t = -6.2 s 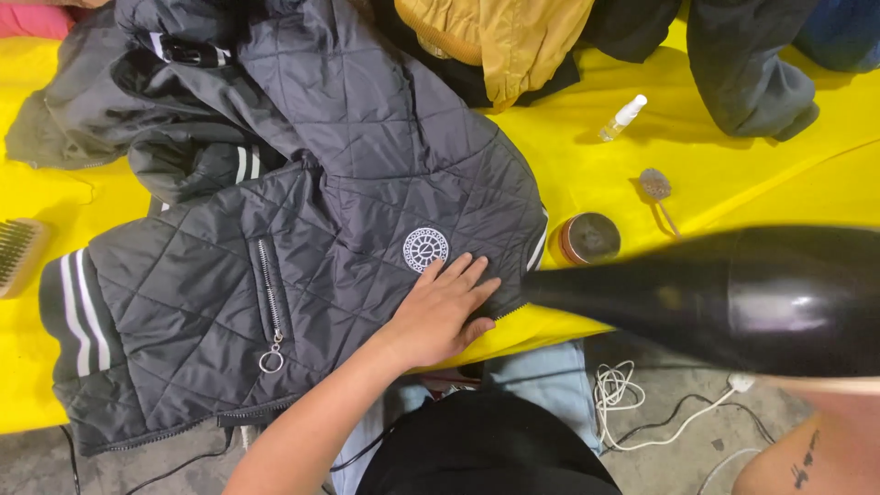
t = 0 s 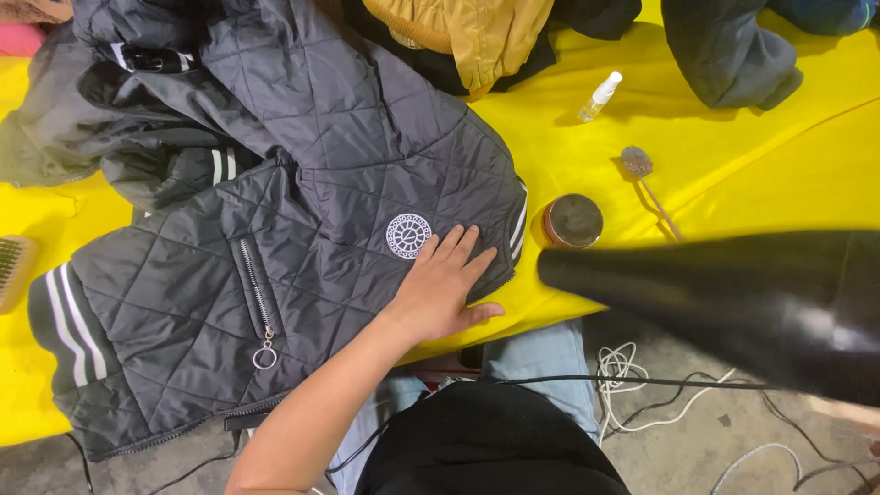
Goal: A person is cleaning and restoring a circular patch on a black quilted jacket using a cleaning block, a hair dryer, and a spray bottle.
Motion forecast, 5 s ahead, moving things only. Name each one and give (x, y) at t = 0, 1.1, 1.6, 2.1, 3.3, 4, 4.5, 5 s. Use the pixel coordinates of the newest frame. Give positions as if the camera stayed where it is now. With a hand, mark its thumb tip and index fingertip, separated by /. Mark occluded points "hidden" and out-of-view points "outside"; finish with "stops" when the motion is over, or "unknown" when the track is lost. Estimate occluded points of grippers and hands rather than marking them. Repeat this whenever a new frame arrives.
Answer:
black and gold hair dryer: hidden hidden hidden (749, 248) (725, 230) (615, 180) (409, 204) (190, 215)
left hand: (503, 311)/(492, 252) (505, 309)/(493, 253) (503, 310)/(493, 255) (623, 413)/(634, 329) (514, 325)/(509, 259) (525, 401)/(515, 305) (452, 351)/(431, 293) (299, 337)/(243, 309)

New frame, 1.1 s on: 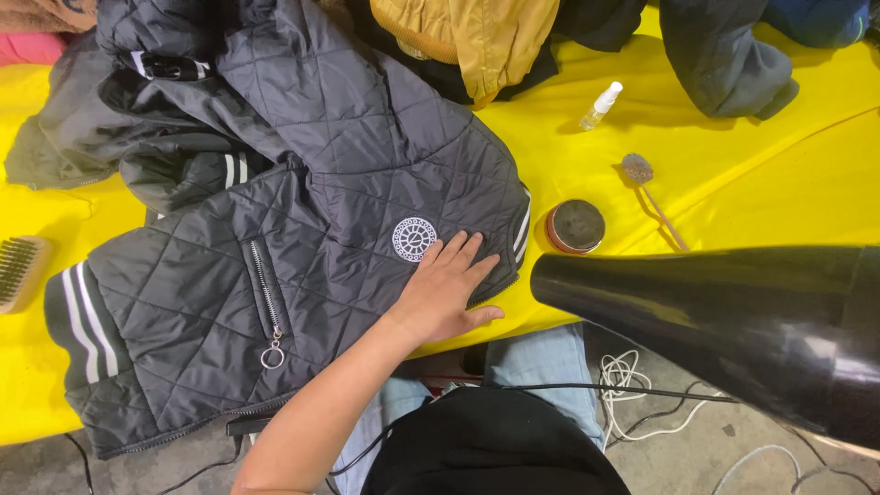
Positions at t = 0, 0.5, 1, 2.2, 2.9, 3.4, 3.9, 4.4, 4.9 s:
black and gold hair dryer: hidden hidden (748, 256) (723, 236) (616, 186) (416, 206) (204, 215) outside outside
left hand: (507, 313)/(497, 258) (506, 314)/(497, 260) (624, 414)/(634, 331) (517, 329)/(512, 264) (527, 402)/(518, 307) (456, 351)/(436, 294) (305, 336)/(251, 307) (0, 381)/outside outside

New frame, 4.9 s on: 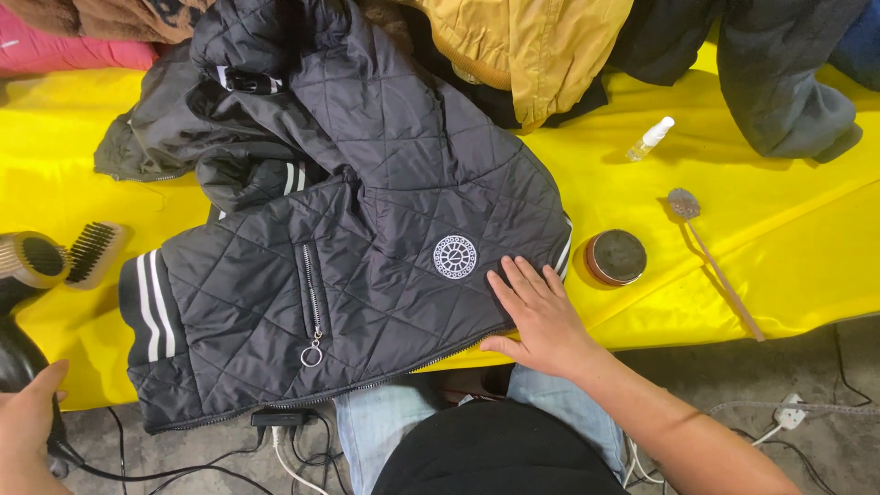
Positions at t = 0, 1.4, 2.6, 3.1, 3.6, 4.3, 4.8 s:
black and gold hair dryer: (21, 296) (35, 275) hidden hidden hidden hidden hidden
wooden stick with gray pad tip: (708, 254) (708, 254) (708, 254) (688, 222) (653, 300) (655, 294) (661, 286)
black quilted jacket with round patch: (355, 220) (368, 216) (388, 216) (384, 229) (383, 239) stops
left hand: (63, 356)/(38, 391) (42, 338)/(54, 400) (477, 304)/(475, 251) (473, 294)/(472, 251) (462, 281)/(467, 254) (360, 210)/(389, 205) (388, 216)/(404, 213)
right hand: (478, 340)/(487, 275) (462, 334)/(477, 267) (688, 267)/(715, 247) (703, 237)/(714, 213) (654, 296)/(627, 272) (627, 273)/(621, 270) (624, 268)/(624, 262)

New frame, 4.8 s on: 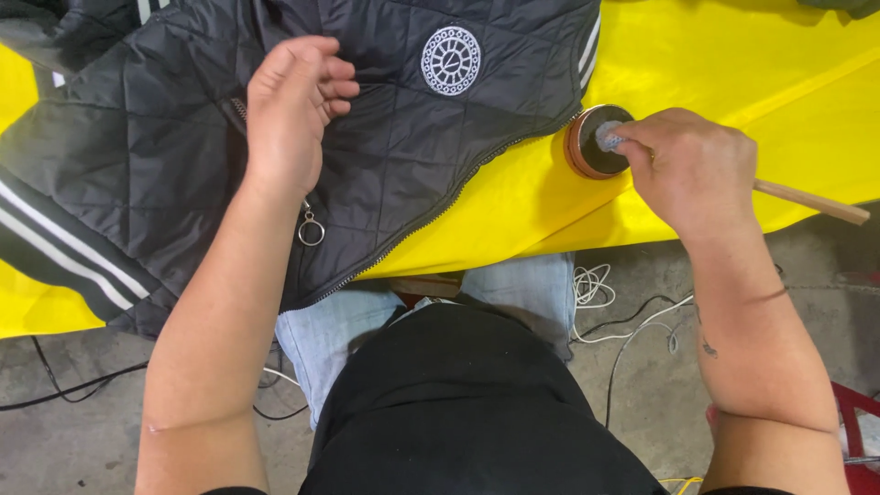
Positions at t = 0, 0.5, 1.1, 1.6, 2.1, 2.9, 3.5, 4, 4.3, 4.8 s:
wooden stick with gray pad tip: (681, 162) (677, 159) (706, 156) (712, 168) (675, 243) (510, 175) (520, 163) (491, 195) (496, 184) (485, 205)
left hand: (312, 51)/(336, 48) (374, 90)/(381, 85) (377, 93)/(382, 86) (378, 91)/(384, 86) (440, 179)/(452, 129) (453, 220)/(475, 140) (461, 214)/(475, 138) (441, 233)/(466, 130) stops
right hand: (626, 139)/(627, 132) (629, 138)/(630, 134) (615, 136)/(619, 123) (599, 137)/(610, 153) (609, 200)/(598, 176) (489, 183)/(479, 173) (481, 169)/(476, 153) (444, 203)/(437, 195) (458, 195)/(450, 189) (431, 214)/(429, 202)

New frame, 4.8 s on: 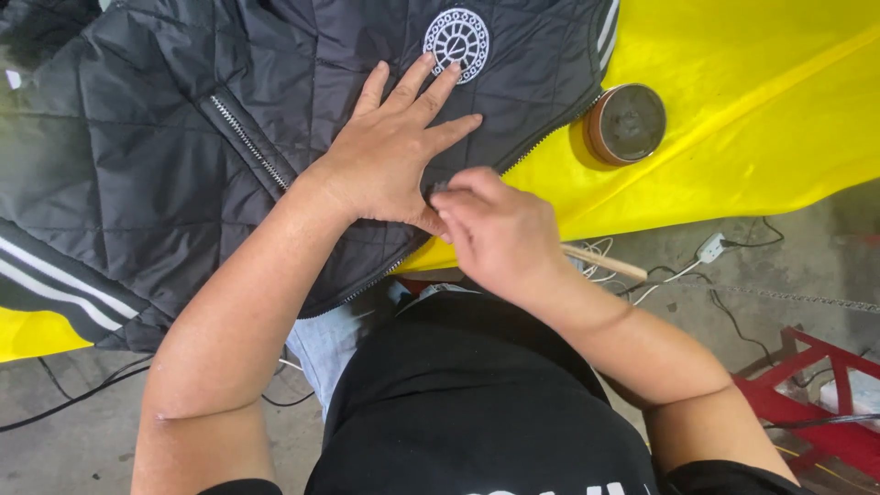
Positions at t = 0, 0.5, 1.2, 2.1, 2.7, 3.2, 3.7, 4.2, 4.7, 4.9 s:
wooden stick with gray pad tip: (516, 227) (514, 225) (569, 187) (525, 211) (568, 184) (579, 176) (577, 181) (575, 171) (520, 142) (465, 185)
left hand: (452, 233)/(478, 117) (452, 229)/(478, 117) (452, 236)/(478, 115) (435, 239)/(468, 117) (436, 239)/(470, 118) (436, 239)/(470, 119) (437, 238)/(471, 120) (435, 238)/(471, 120) (437, 239)/(470, 122) (441, 251)/(465, 128)
right hand: (441, 214)/(438, 200) (437, 210)/(434, 198) (511, 153)/(505, 146) (466, 201)/(454, 190) (509, 156)/(502, 144) (516, 143)/(514, 131) (518, 148)/(511, 138) (516, 140)/(512, 130) (516, 146)/(508, 132) (461, 199)/(451, 183)

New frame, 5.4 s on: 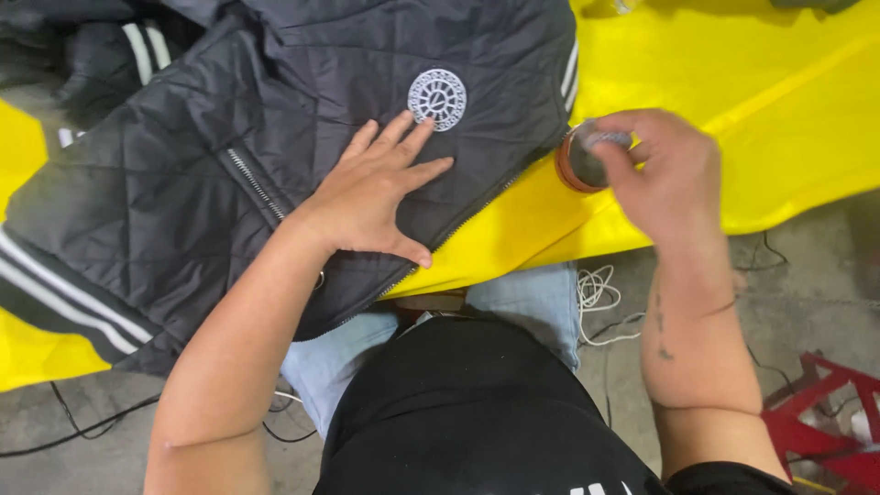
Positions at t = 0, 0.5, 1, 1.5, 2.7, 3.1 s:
wooden stick with gray pad tip: (605, 140) (643, 189) (525, 217) (513, 221) (526, 212) (538, 215)
left hand: (428, 265)/(451, 159) (438, 260)/(450, 161) (434, 234)/(439, 163) (432, 245)/(431, 167) (416, 201)/(417, 152) (388, 128)/(377, 120)
right hand: (601, 145)/(598, 126) (598, 158)/(589, 150) (478, 202)/(462, 199) (452, 202)/(449, 197) (467, 182)/(468, 176) (477, 193)/(472, 183)

